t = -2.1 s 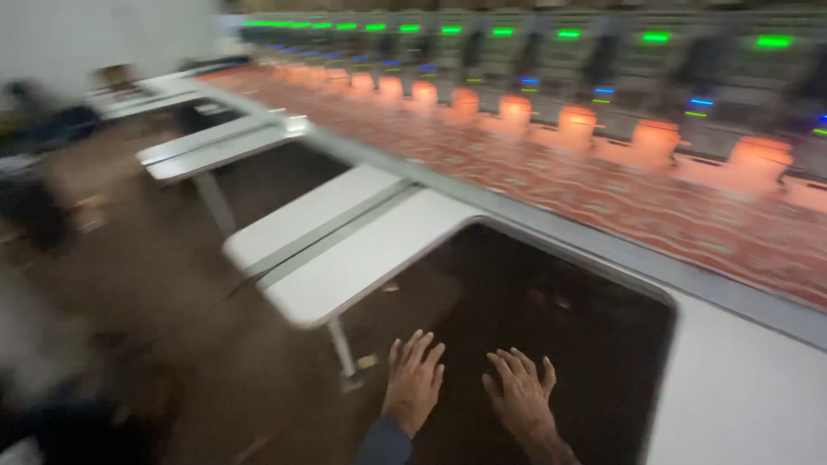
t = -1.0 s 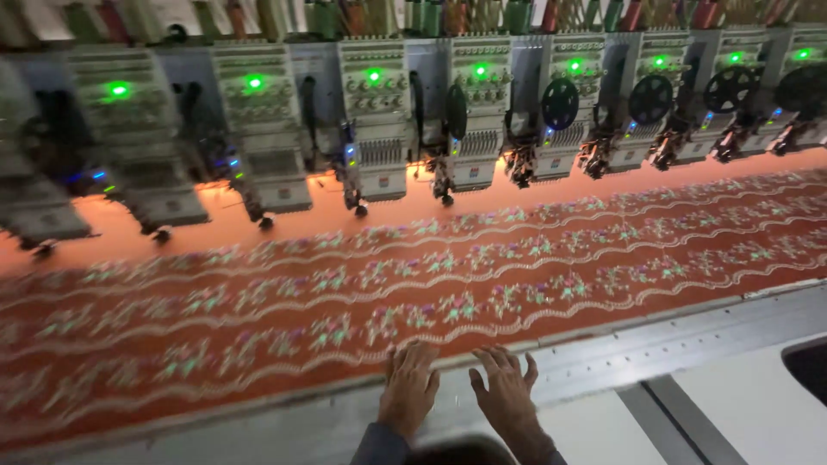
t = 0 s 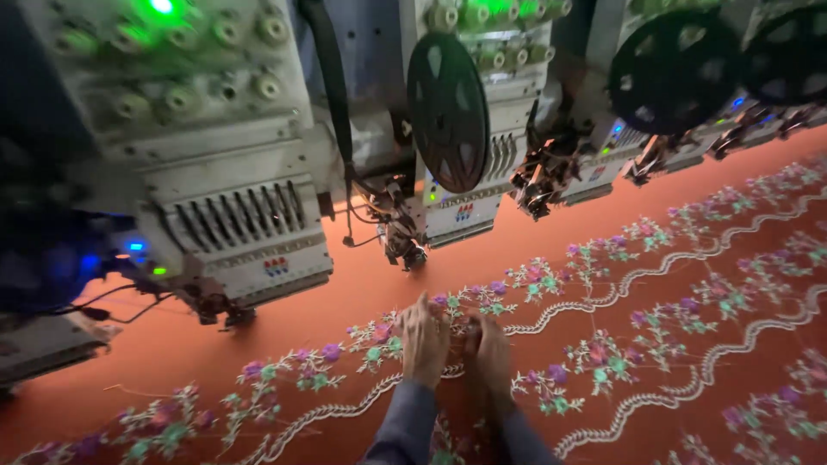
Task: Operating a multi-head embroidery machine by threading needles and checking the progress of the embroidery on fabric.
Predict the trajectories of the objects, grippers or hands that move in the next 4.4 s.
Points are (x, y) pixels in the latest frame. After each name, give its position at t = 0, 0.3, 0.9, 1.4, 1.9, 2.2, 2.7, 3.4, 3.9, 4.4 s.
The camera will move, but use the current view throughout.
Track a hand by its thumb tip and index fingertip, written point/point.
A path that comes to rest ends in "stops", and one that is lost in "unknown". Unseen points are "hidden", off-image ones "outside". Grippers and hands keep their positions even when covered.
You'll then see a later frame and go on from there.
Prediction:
sequin feeder attachment: (401, 238) (401, 238) (401, 238) (401, 238) (401, 238) (401, 238) (401, 238) (395, 222) (386, 209) (459, 212)
left hand: (443, 313)/(430, 294) (457, 320)/(455, 309) (442, 301)/(449, 288) (436, 296)/(435, 288) (437, 302)/(437, 291) (435, 306)/(435, 292) (435, 307)/(427, 287) (393, 261)/(395, 268) (383, 258)/(383, 262) (383, 311)/(382, 304)
right hand: (474, 326)/(468, 314) (448, 267)/(443, 270) (450, 241)/(448, 243) (441, 255)/(454, 250) (429, 262)/(454, 254) (445, 257)/(462, 253) (423, 251)/(424, 252) (385, 227)/(412, 252) (411, 239)/(391, 235) (414, 332)/(422, 332)

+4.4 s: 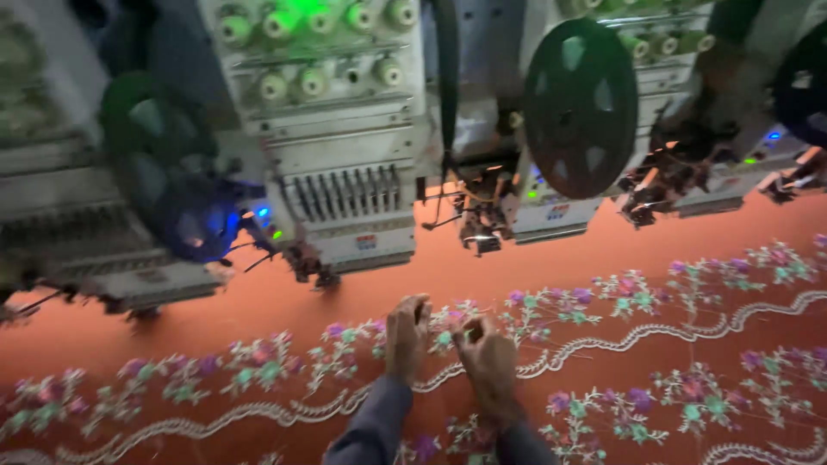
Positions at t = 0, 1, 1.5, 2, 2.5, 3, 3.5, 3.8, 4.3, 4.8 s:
sequin feeder attachment: (305, 262) (305, 262) (305, 262) (305, 262) (305, 262) (305, 262) (374, 243) (365, 237) (376, 235) (480, 231)
left hand: (428, 304)/(428, 296) (422, 266)/(421, 263) (425, 283)/(426, 280) (431, 289)/(432, 288) (427, 277)/(432, 272) (395, 281)/(399, 284) (399, 266)/(393, 277) (392, 260)/(383, 267) (385, 263)/(377, 270) (374, 332)/(373, 311)
right hand: (455, 330)/(463, 331) (479, 314)/(483, 314) (459, 294)/(464, 295) (436, 274)/(438, 272) (435, 253)/(432, 250) (403, 257)/(406, 257) (400, 253)/(410, 256) (378, 245)/(397, 261) (379, 238)/(409, 251) (375, 325)/(383, 324)

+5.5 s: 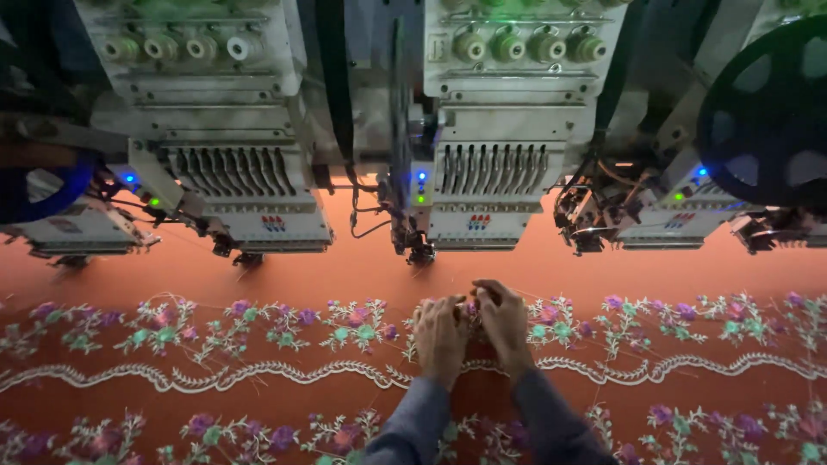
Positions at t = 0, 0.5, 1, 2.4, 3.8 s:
left hand: (469, 307)/(463, 302) (465, 310)/(470, 305) (465, 314)/(466, 320) (450, 301)/(455, 295) (449, 255)/(453, 249)
right hand: (478, 289)/(474, 283) (472, 242)/(462, 245) (470, 257)/(465, 245) (497, 256)/(494, 247) (486, 273)/(478, 275)

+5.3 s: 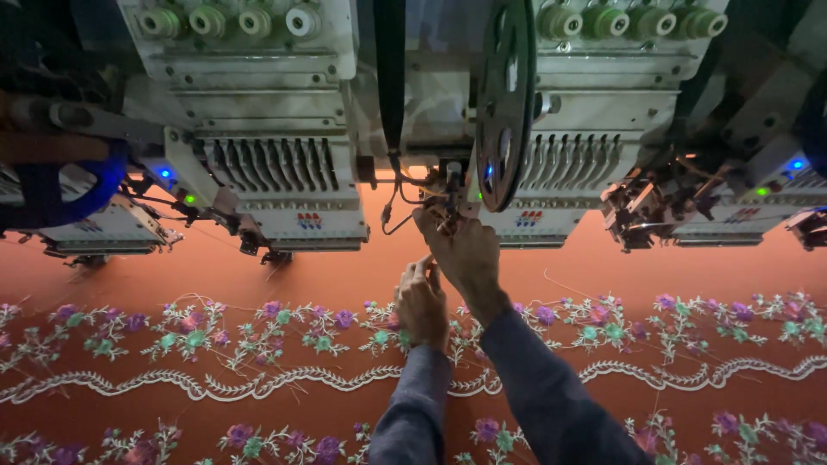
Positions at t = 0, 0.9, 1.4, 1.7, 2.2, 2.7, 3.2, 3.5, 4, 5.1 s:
sequin feeder attachment: (446, 211) (445, 211) (442, 229) stops
left hand: (437, 269)/(434, 260) (437, 268)/(433, 260) (369, 315)/(370, 305) (309, 304)/(293, 282) (313, 290)/(308, 290) (317, 300)/(319, 304) (316, 304)/(323, 292) (309, 300)/(315, 296) (290, 278)/(287, 267) (280, 268)/(278, 264)
right hand: (416, 216)/(443, 242) (423, 225)/(450, 237) (394, 307)/(398, 301) (348, 308)/(349, 300) (325, 276)/(320, 267) (336, 279)/(331, 272) (302, 254)/(300, 265) (306, 249)/(300, 246) (313, 281)/(311, 276) (272, 252)/(277, 251)

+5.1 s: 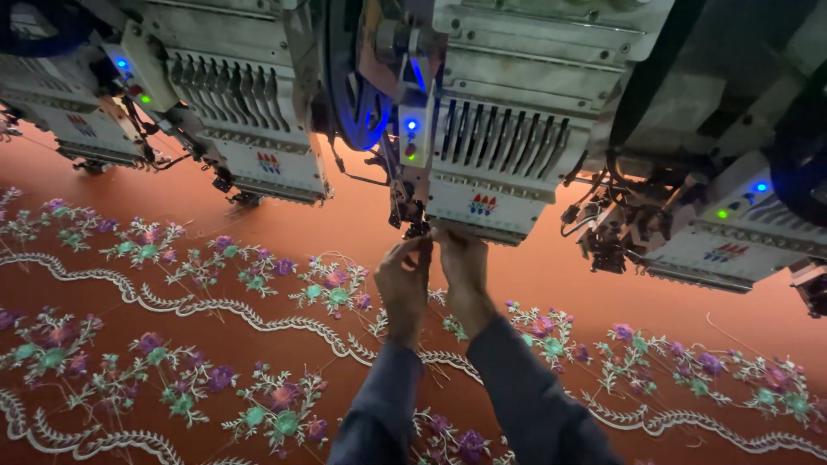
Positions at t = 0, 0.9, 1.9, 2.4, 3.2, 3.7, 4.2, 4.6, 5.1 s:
sequin feeder attachment: (408, 209) (396, 188) (407, 206) (407, 206) hidden hidden hidden hidden hidden
left hand: (432, 244)/(426, 239) (382, 190)/(390, 192) (377, 242)/(375, 239) (454, 441)/(445, 400) unknown
right hand: (433, 226)/(431, 227) (372, 184)/(399, 215) (381, 248)/(424, 218) (464, 439)/(463, 403) outside unknown

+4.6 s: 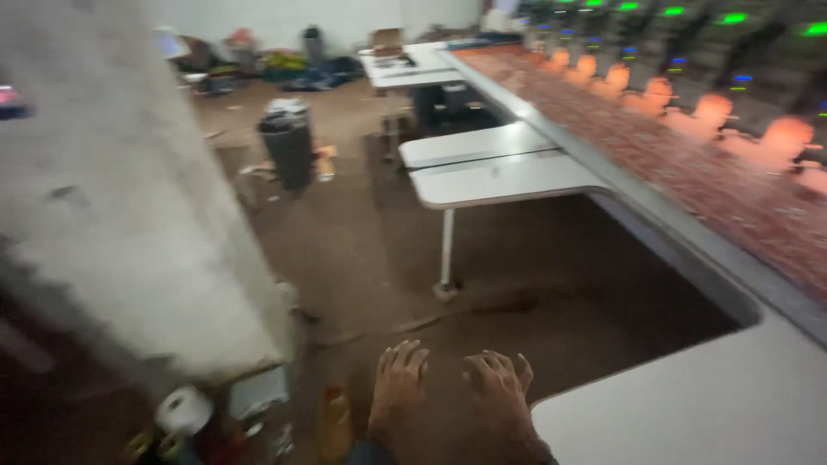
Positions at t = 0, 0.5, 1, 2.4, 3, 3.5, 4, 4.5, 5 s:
left hand: (425, 362)/(428, 353) (547, 284)/(555, 280) (677, 258)/(690, 257) outside outside outside outside outside outside
right hand: (467, 378)/(464, 367) (588, 321)/(591, 313) (723, 299)/(730, 296) outside outside outside outside outside outside

